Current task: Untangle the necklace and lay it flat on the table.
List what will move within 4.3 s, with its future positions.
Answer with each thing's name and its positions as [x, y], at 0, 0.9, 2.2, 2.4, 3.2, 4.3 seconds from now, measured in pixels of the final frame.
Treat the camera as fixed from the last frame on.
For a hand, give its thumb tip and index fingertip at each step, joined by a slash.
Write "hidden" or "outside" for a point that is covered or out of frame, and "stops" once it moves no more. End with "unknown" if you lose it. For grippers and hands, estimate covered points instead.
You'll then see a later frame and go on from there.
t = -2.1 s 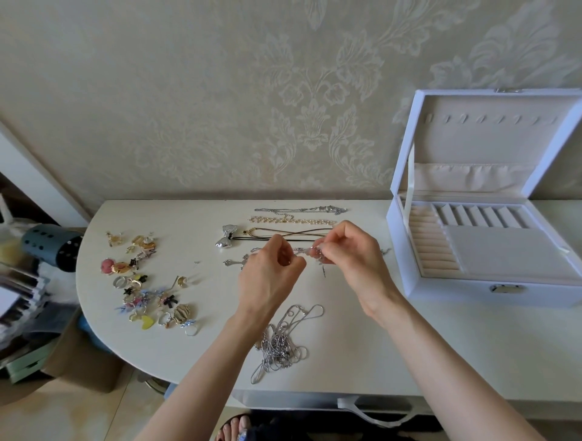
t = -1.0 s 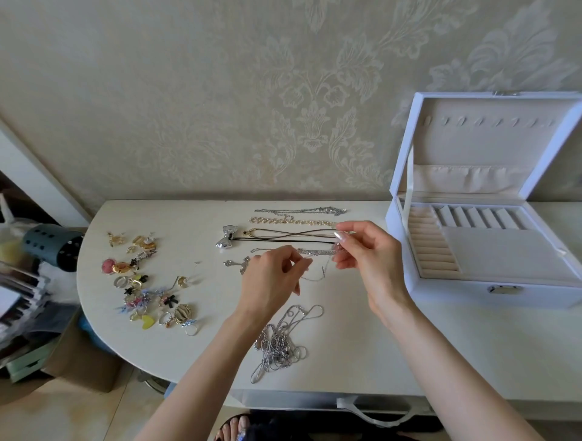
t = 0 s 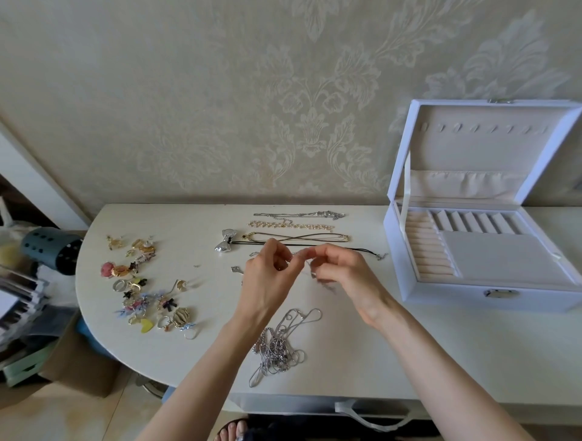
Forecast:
thin silver chain necklace: [312, 270] [302, 256] [307, 269] [303, 261] [313, 264] [304, 268]
left hand: [301, 250]/[288, 262] [272, 245]/[292, 273] [290, 253]/[310, 245] [296, 257]/[297, 259] [308, 256]/[307, 262] [302, 253]/[305, 261]
right hand: [311, 273]/[298, 261] [320, 243]/[311, 245] [318, 255]/[308, 259] [318, 249]/[310, 252] [318, 245]/[313, 248] [305, 260]/[303, 257]

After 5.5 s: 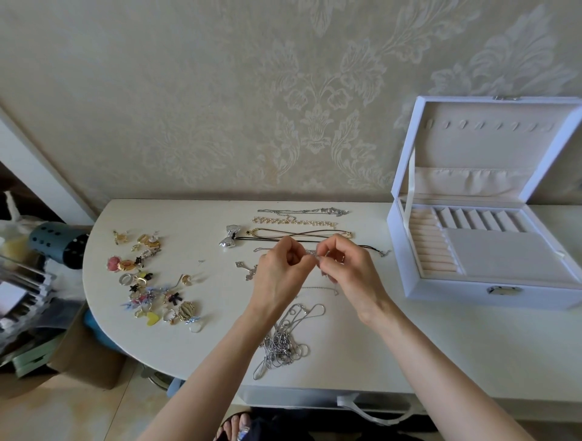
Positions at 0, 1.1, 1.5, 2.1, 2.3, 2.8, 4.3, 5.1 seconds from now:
left hand: [313, 256]/[305, 261] [304, 262]/[318, 253] [320, 260]/[315, 267] [304, 259]/[302, 264] [301, 253]/[301, 258] [304, 250]/[305, 259] [321, 267]/[323, 265] [322, 268]/[321, 270]
right hand: [316, 261]/[318, 261] [320, 246]/[320, 248] [316, 251]/[314, 244] [316, 251]/[317, 244] [320, 249]/[321, 243] [319, 246]/[323, 242] [326, 240]/[327, 243] [330, 235]/[331, 239]

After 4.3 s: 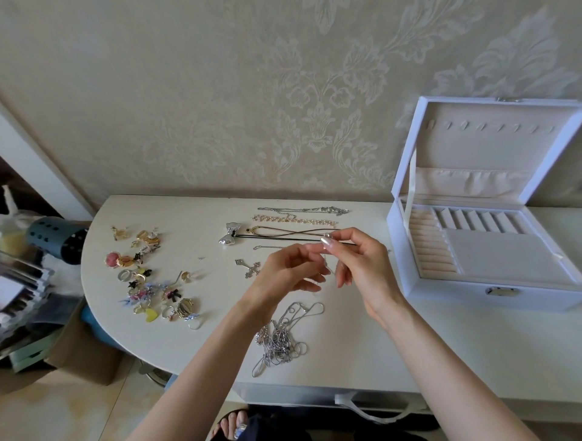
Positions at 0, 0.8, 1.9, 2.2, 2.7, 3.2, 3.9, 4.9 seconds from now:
thin silver chain necklace: [324, 256] [324, 256] [326, 259] [322, 264] [310, 271] [313, 271] [311, 265] [315, 266]
left hand: [321, 265]/[323, 263] [322, 267]/[321, 268] [322, 271]/[323, 275] [317, 257]/[318, 269] [310, 256]/[311, 262] [312, 257]/[310, 263] [304, 258]/[301, 260] [303, 244]/[303, 248]
right hand: [326, 238]/[327, 241] [331, 233]/[332, 238] [334, 231]/[330, 233] [331, 243]/[329, 230] [316, 256]/[314, 252] [319, 256]/[315, 256] [317, 256]/[315, 258] [319, 257]/[317, 261]

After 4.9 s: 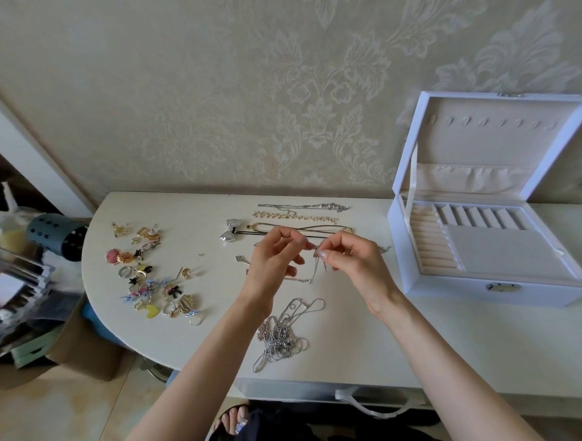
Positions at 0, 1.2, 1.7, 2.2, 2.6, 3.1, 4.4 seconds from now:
thin silver chain necklace: [316, 262] [323, 253] [320, 254] [316, 257] [309, 256] [320, 254] [314, 253]
left hand: [304, 240]/[304, 244] [315, 252]/[317, 252] [313, 246]/[311, 252] [311, 250]/[314, 256] [306, 247]/[305, 257] [313, 253]/[319, 261] [321, 252]/[309, 261]
right hand: [320, 253]/[318, 257] [332, 245]/[325, 232] [325, 249]/[319, 237] [320, 251]/[316, 248] [311, 252]/[310, 248] [322, 248]/[319, 241] [318, 250]/[314, 244]

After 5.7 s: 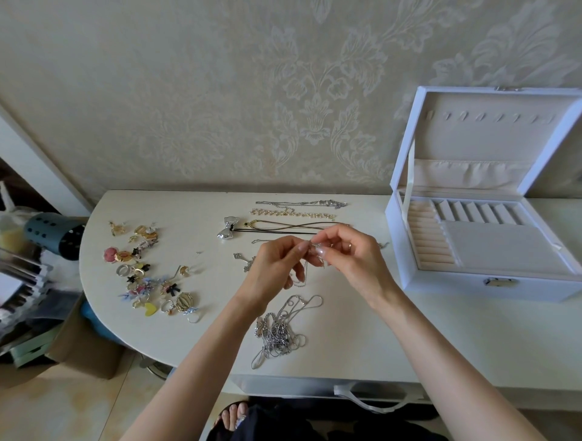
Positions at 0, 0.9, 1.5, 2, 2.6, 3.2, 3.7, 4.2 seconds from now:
left hand: [305, 245]/[313, 257] [310, 247]/[310, 255] [308, 247]/[311, 253] [308, 250]/[307, 255] [303, 251]/[302, 250] [309, 252]/[306, 252] [307, 254]/[312, 260] [311, 254]/[320, 256]

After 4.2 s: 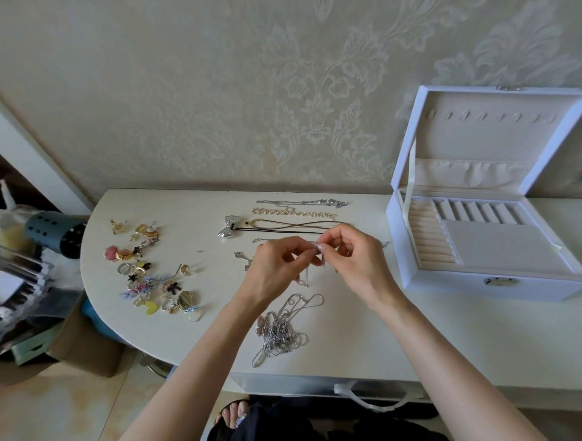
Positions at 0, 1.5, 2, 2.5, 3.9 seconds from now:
left hand: [312, 253]/[321, 255] [308, 242]/[307, 252] [312, 244]/[305, 254] [310, 256]/[308, 257] [299, 246]/[298, 246]

